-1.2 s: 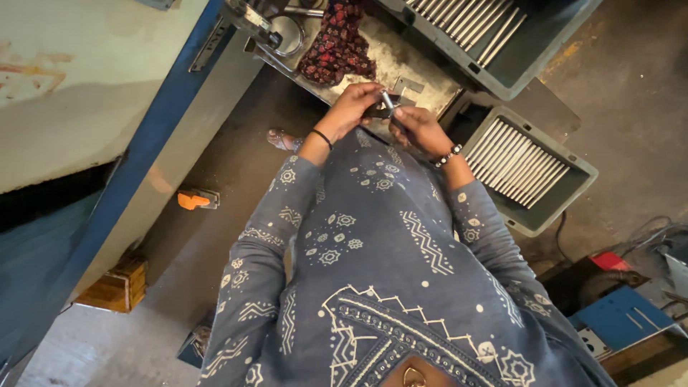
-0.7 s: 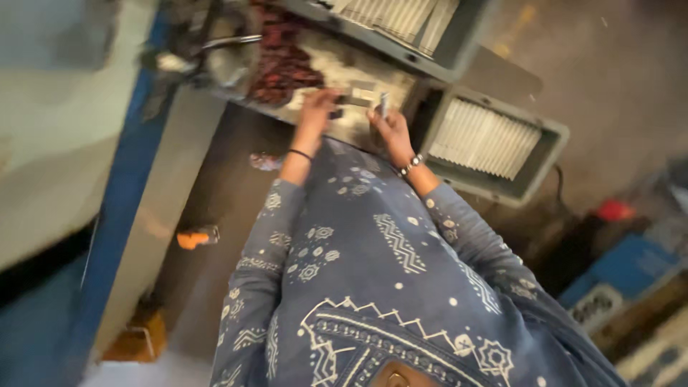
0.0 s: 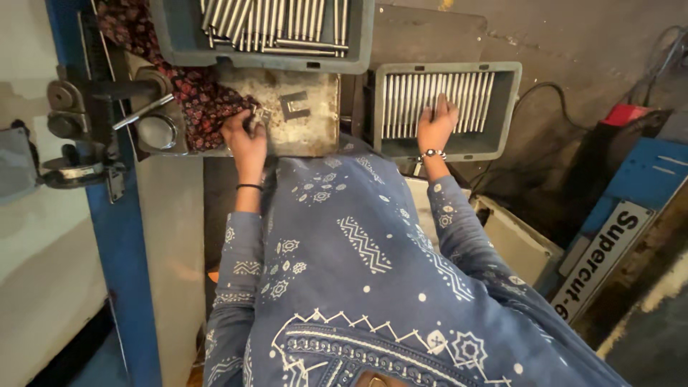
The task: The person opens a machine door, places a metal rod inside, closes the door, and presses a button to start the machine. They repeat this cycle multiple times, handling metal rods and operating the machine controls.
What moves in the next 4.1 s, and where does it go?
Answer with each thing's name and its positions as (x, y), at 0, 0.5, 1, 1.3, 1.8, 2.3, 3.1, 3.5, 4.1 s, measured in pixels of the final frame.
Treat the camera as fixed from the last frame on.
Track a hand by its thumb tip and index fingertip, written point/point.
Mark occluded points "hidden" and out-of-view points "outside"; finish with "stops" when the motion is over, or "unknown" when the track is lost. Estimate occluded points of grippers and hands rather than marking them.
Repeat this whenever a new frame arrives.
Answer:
small flat metal gauge: (256, 118) (240, 111) (240, 111) (240, 111) (240, 111) (240, 111) hidden hidden hidden
shiny metal rod: hidden hidden hidden outside (233, 126) (170, 245) outside outside outside
blue sliding machine door with steel handle: (95, 368) (95, 368) (95, 368) (95, 368) (95, 368) (95, 368) outside outside outside
left hand: (260, 118)/(246, 101) (265, 124)/(252, 114) (211, 142)/(200, 142) (150, 195)/(138, 196) (132, 286)/(121, 288) (161, 352)/(152, 355) outside outside outside
right hand: (430, 101)/(445, 82) outside outside outside (243, 143)/(242, 143) (161, 268)/(170, 272) outside outside outside

